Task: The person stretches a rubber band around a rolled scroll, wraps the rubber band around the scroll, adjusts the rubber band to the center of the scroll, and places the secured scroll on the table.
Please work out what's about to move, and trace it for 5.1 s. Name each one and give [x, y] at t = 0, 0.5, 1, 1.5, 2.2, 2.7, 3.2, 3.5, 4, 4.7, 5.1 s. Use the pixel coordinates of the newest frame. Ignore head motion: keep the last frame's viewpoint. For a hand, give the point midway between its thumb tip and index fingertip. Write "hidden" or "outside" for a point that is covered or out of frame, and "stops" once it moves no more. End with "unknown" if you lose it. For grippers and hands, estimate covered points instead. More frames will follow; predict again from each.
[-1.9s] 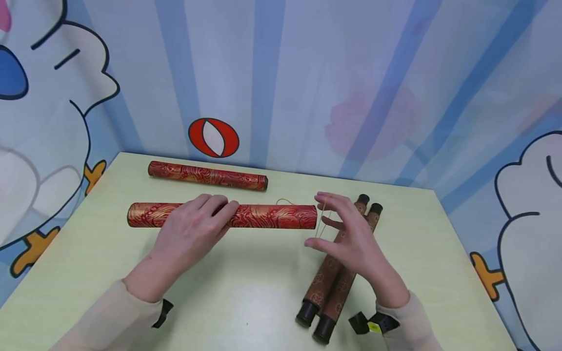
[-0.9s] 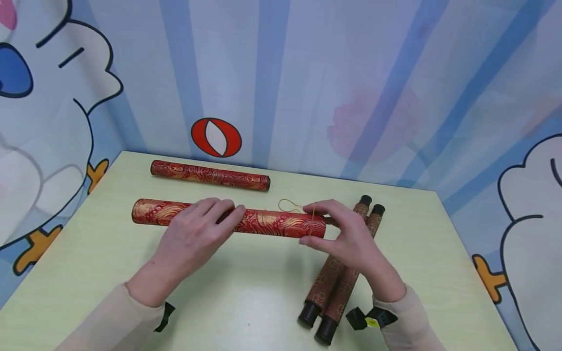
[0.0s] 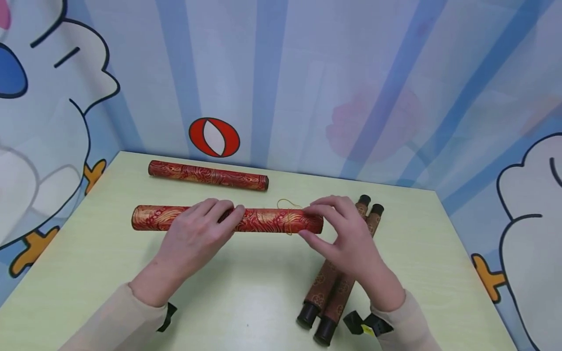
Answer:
red and gold rolled scroll: [227, 219] [225, 214] [228, 214] [229, 212] [233, 208] [233, 208] [233, 208] [235, 207] [234, 203] stops
thin yellow rubber band: [290, 223] [289, 213] [294, 209] [296, 208] [299, 205] [297, 203] [295, 201] [294, 200] [292, 200] [292, 205] [292, 207]
left hand: [241, 214] [239, 207] [244, 205] [247, 205] [249, 201] [252, 202] [251, 202] [251, 201] [250, 197] [253, 195] [255, 194]
right hand: [301, 220] [301, 226] [301, 220] [299, 208] [302, 205] [300, 205] [297, 205] [296, 209] [295, 215] [291, 227] [292, 237]

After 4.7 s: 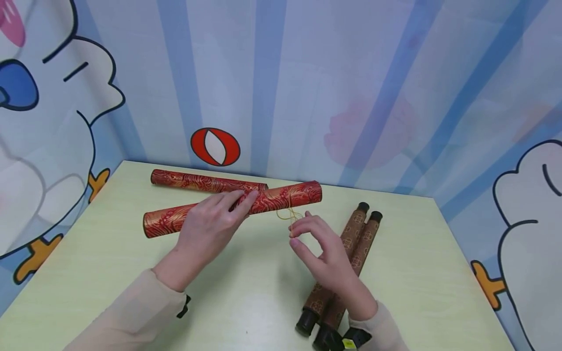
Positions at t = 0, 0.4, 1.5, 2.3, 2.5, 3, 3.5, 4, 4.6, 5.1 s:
red and gold rolled scroll: [233, 208] [233, 207] [233, 203] [235, 208] [235, 210] [236, 213] [235, 214] [238, 217] [240, 220] [240, 221]
thin yellow rubber band: [290, 211] [290, 213] [291, 204] [285, 216] [286, 213] [294, 203] [295, 207] [298, 213] [298, 217] [297, 220]
left hand: [252, 201] [253, 200] [252, 194] [254, 199] [255, 201] [256, 203] [252, 205] [254, 209] [256, 215] [255, 217]
right hand: [289, 232] [290, 242] [285, 221] [292, 218] [295, 219] [307, 213] [306, 209] [305, 211] [299, 216] [303, 217]

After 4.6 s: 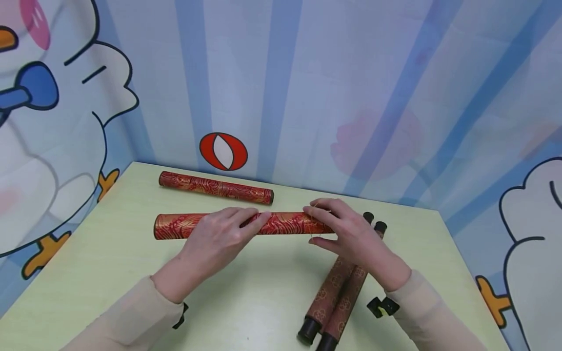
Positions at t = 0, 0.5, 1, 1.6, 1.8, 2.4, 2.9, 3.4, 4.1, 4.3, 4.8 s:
red and gold rolled scroll: [247, 224] [246, 226] [247, 223] [250, 221] [252, 219] [270, 212] [271, 212] [274, 213] [279, 214] stops
thin yellow rubber band: [304, 223] [303, 226] [303, 224] [307, 224] [308, 222] [325, 215] [325, 215] [328, 215] hidden hidden hidden
left hand: [262, 220] [262, 222] [261, 219] [264, 216] [263, 210] [252, 204] [248, 206] [252, 205] [255, 209] [253, 208] [258, 206]
right hand: [304, 223] [309, 224] [308, 224] [305, 221] [306, 218] [322, 211] [322, 213] [324, 213] [320, 214] [322, 212] [317, 213]

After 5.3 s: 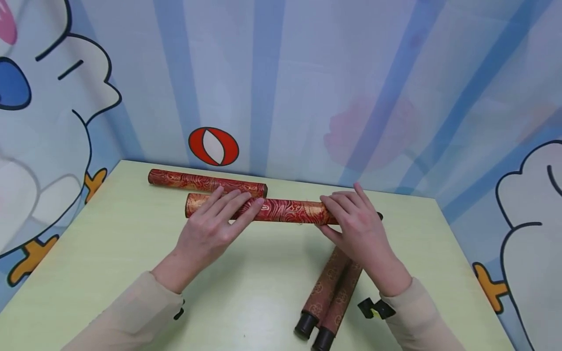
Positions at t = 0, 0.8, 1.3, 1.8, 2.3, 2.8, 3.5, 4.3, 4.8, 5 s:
right hand: [316, 210] [311, 213] [316, 216] [305, 216] [311, 218] [305, 214] [301, 212] [303, 207] stops

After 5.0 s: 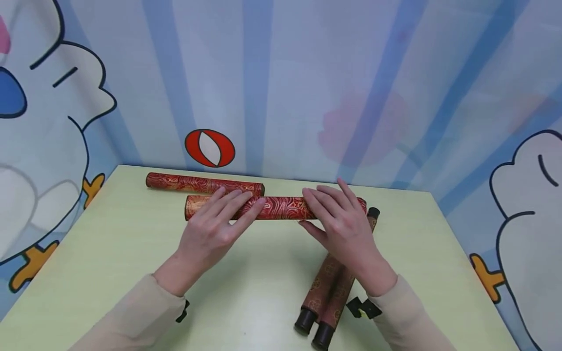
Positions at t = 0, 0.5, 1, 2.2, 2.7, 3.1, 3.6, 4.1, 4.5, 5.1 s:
right hand: [299, 205] [297, 203] [303, 202] [294, 203] [298, 205] [298, 205] [291, 202] [296, 201] [289, 200] [293, 203]

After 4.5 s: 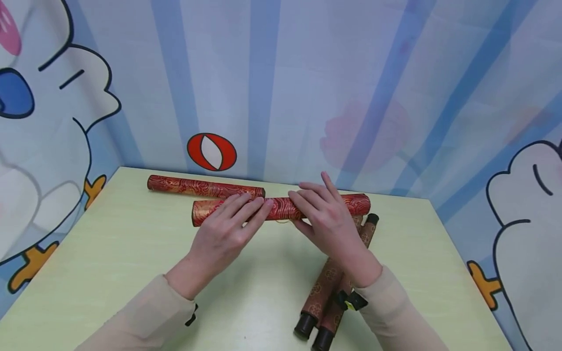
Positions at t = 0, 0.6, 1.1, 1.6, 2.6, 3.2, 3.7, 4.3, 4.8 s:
red and gold rolled scroll: [281, 209] [279, 210] [278, 210] [279, 211] [282, 215] [273, 212] [245, 204] [204, 204] [197, 208]
thin yellow rubber band: [291, 209] [290, 211] [289, 210] [288, 211] [281, 215] [277, 212] [252, 204] [211, 203] [203, 208]
left hand: [262, 208] [262, 210] [263, 211] [263, 212] [265, 215] [255, 212] [236, 206] [201, 207] [196, 209]
right hand: [291, 204] [294, 207] [290, 208] [288, 208] [281, 212] [287, 211] [294, 211] [296, 224] [301, 236]

